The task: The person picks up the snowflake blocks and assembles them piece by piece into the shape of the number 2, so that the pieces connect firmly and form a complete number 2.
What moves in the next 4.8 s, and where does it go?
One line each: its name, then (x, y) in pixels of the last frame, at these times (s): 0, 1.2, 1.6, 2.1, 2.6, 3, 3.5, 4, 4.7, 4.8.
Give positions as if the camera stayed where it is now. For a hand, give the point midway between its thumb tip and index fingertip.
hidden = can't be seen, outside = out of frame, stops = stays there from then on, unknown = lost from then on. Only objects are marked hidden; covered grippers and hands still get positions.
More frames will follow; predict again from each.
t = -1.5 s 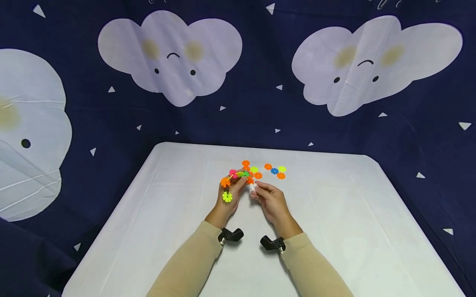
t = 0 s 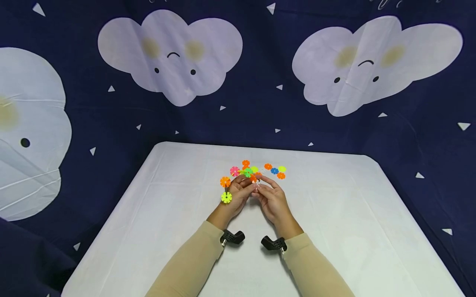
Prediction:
curved chain of multicolored snowflake blocks: (236, 172) (218, 166) (219, 167) (220, 169) (220, 169) (221, 169) (221, 170) (225, 172) (227, 170) (223, 169)
white snowflake block: (255, 184) (242, 176) (242, 177) (242, 177) (243, 177) (244, 178) (245, 179) (248, 180) (250, 176) (247, 174)
left hand: (253, 183) (238, 172) (239, 173) (239, 173) (240, 173) (241, 174) (241, 176) (245, 179) (248, 179) (244, 176)
right hand: (259, 181) (246, 175) (247, 179) (251, 184) stops

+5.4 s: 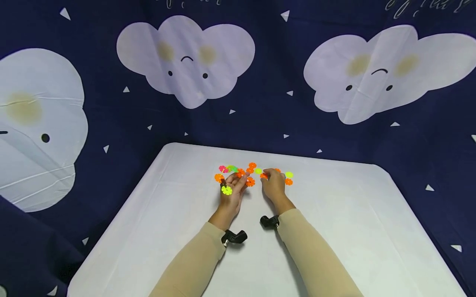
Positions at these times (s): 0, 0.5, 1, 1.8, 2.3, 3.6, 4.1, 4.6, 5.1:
orange snowflake block: (264, 176) (264, 176) (264, 187) (261, 188) (261, 188) (262, 185) (254, 185) stops
neon yellow snowflake block: (258, 171) (258, 171) (258, 171) (258, 171) (258, 171) (258, 171) (258, 171) (257, 172) (260, 181)
left hand: (245, 174) (247, 176) (248, 178) (250, 179) (252, 180) (253, 181) (246, 177) stops
right hand: (264, 174) (264, 175) (264, 185) (262, 189) (263, 190) (264, 187) (262, 182) (256, 171) (258, 181)

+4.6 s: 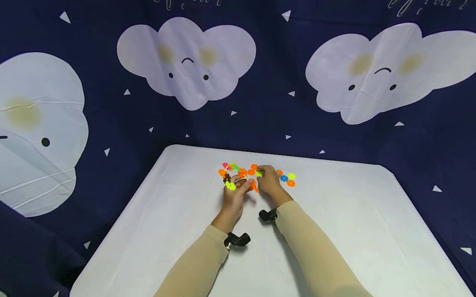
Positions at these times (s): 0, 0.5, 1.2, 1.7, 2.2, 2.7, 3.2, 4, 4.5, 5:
neon yellow snowflake block: (259, 173) (262, 183) (267, 192) (267, 193) (267, 193) (267, 195) (266, 193) (255, 192) (255, 191) (259, 188)
neon yellow snowflake block: hidden hidden (245, 180) (245, 180) (245, 180) (245, 180) (245, 180) (253, 185) (258, 188) (269, 192)
right hand: (258, 172) (261, 183) (268, 194) (267, 195) (267, 195) (268, 196) (266, 194) (251, 184) (257, 189) (268, 192)

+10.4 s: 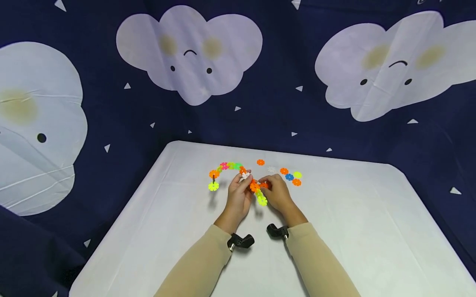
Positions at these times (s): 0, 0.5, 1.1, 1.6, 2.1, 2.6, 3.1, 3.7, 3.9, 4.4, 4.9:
curved chain of multicolored snowflake blocks: (238, 166) (239, 167) (229, 168) (229, 168) (231, 167) (239, 166) (234, 167) (227, 170) stops
neon yellow snowflake block: (258, 194) (261, 196) (256, 190) (256, 190) (258, 191) (261, 195) (260, 192) (259, 185) (260, 184) stops
neon yellow snowflake block: (262, 200) (264, 202) (260, 196) (261, 196) (261, 196) (263, 201) (263, 198) (265, 189) (266, 187) stops
orange snowflake block: (264, 185) (265, 188) (267, 192) (271, 195) (268, 195) (267, 200) (273, 196) (272, 195) (272, 193) stops
right hand: (261, 185) (264, 187) (268, 192) (273, 191) (269, 191) (266, 197) (274, 193) (274, 193) (274, 192) (276, 189) (278, 191)

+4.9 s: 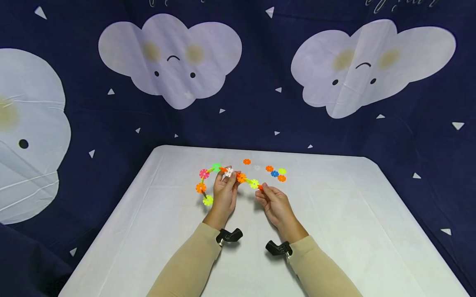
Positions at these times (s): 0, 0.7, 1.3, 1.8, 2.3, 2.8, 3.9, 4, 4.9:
curved chain of multicolored snowflake blocks: (216, 168) (217, 168) (215, 168) (215, 168) (215, 165) (218, 160) (220, 159) (220, 158) (231, 151)
white snowflake block: (228, 172) (229, 173) (229, 171) (229, 171) (228, 171) (230, 169) (231, 169) (232, 168) (239, 163)
orange snowflake block: (260, 187) (261, 188) (257, 187) (257, 186) (252, 192) stops
right hand: (264, 186) (263, 187) (260, 186) (260, 186) (251, 193) (249, 195) stops

